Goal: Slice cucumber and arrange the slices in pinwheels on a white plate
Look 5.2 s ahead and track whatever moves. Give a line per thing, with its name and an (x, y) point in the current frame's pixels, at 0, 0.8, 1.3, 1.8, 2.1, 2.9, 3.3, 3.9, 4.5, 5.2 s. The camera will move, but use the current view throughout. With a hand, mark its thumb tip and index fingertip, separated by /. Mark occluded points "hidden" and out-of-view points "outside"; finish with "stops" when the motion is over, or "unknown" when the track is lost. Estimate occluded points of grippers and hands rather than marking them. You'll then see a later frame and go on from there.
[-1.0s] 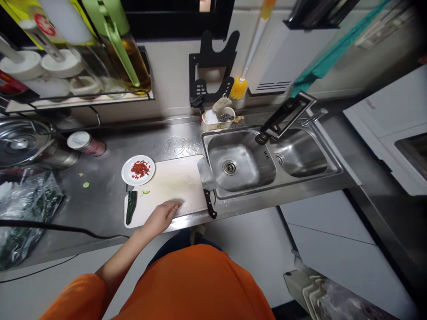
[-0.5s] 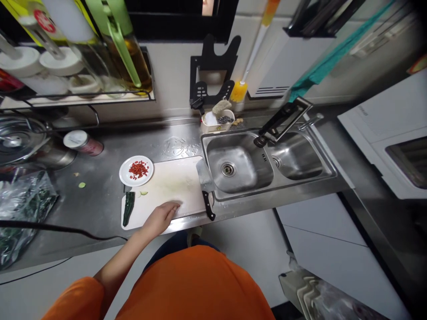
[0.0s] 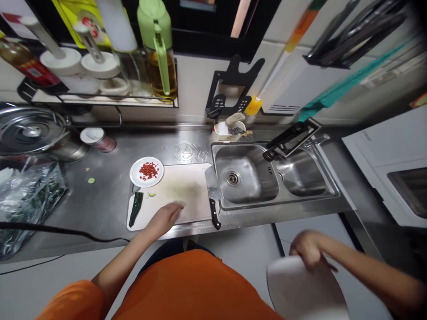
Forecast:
black-handled cleaver: (212, 194) (212, 194) (212, 194) (212, 194) (212, 191) (218, 188) (195, 188) (190, 185) (195, 197) (195, 198)
dark green cucumber: (136, 209) (136, 209) (136, 209) (136, 209) (131, 218) (185, 197) stops
left hand: (179, 210)/(184, 208) (177, 165)/(177, 165) (177, 162)/(177, 160) (176, 161)/(172, 157) (153, 188)/(146, 182) (188, 194)/(189, 189) (185, 193)/(187, 185) (187, 195)/(188, 189) stops

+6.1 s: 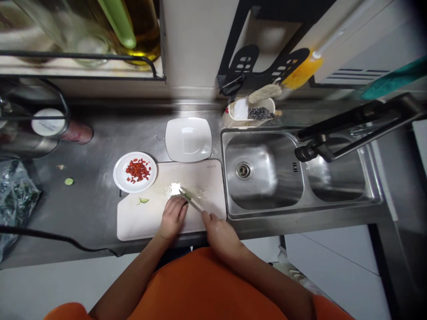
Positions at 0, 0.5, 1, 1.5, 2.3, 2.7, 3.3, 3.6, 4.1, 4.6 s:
black-handled cleaver: (195, 204) (191, 200) (189, 197) (198, 210) (199, 209) (196, 205) (189, 197) (191, 193) (198, 209) (198, 209)
right hand: (213, 223)/(205, 220) (208, 218)/(202, 214) (204, 212)/(198, 210) (218, 229)/(209, 225) (218, 227)/(210, 225) (214, 223)/(207, 221) (205, 215)/(199, 212) (208, 214)/(200, 209) (215, 227)/(209, 224) (216, 227)/(209, 225)

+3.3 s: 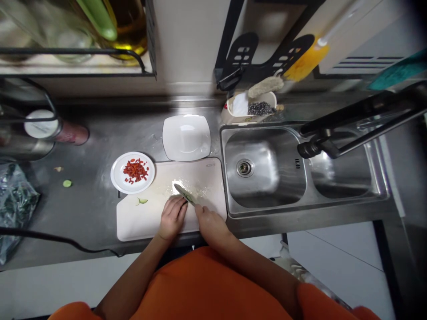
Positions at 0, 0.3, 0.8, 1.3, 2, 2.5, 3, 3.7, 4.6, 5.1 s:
black-handled cleaver: (188, 196) (191, 193) (198, 209) (198, 209) (194, 205) (189, 197) (193, 196) (199, 211) (198, 210) (196, 207)
right hand: (204, 215)/(199, 212) (208, 214)/(200, 208) (215, 227)/(209, 224) (216, 227)/(209, 225) (212, 224)/(206, 220) (205, 215)/(200, 213) (210, 216)/(203, 210) (217, 231)/(209, 227) (216, 229)/(208, 226) (214, 226)/(206, 223)

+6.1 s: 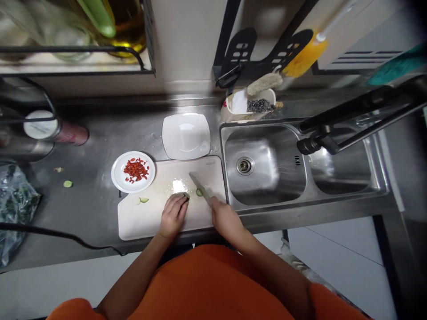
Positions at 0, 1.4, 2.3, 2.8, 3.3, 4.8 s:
black-handled cleaver: (202, 189) (198, 209) (189, 198) (194, 192) (197, 208) (187, 195)
right hand: (216, 209)/(210, 205) (217, 227)/(210, 225) (205, 214)/(200, 212) (211, 212)/(204, 206) (215, 225)/(209, 223) (202, 211)/(198, 210)

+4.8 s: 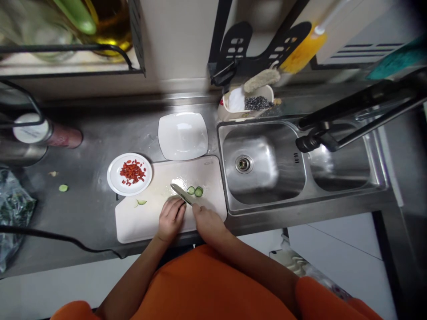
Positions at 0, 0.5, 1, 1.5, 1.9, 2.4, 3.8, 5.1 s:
black-handled cleaver: (185, 196) (193, 198) (196, 209) (196, 209) (193, 206) (185, 197) (195, 210) (184, 196)
right hand: (200, 212)/(196, 211) (212, 217)/(205, 211) (215, 227)/(208, 224) (215, 226)/(207, 224) (212, 224)/(206, 221) (201, 213)/(197, 211) (213, 227)/(206, 224) (199, 212)/(194, 208)

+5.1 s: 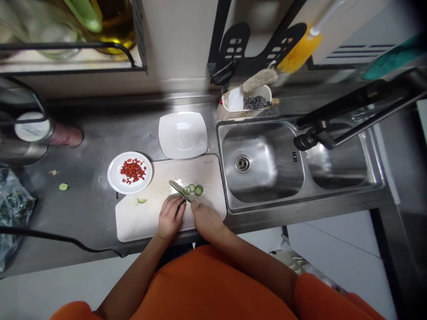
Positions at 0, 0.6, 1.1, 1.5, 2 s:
black-handled cleaver: (184, 194) (204, 194) (208, 200) (208, 203) (209, 205)
pile of thin cucumber slices: (193, 189) (193, 189) (203, 188) (202, 188) (197, 186)
left hand: (183, 205)/(186, 199) (185, 203)/(185, 196) (199, 186)/(194, 187) (206, 187)/(199, 181) (180, 194)/(172, 188)
right hand: (199, 210)/(195, 206) (215, 202)/(210, 196) (217, 206)/(212, 201) (217, 208)/(211, 203) (225, 217)/(218, 210)

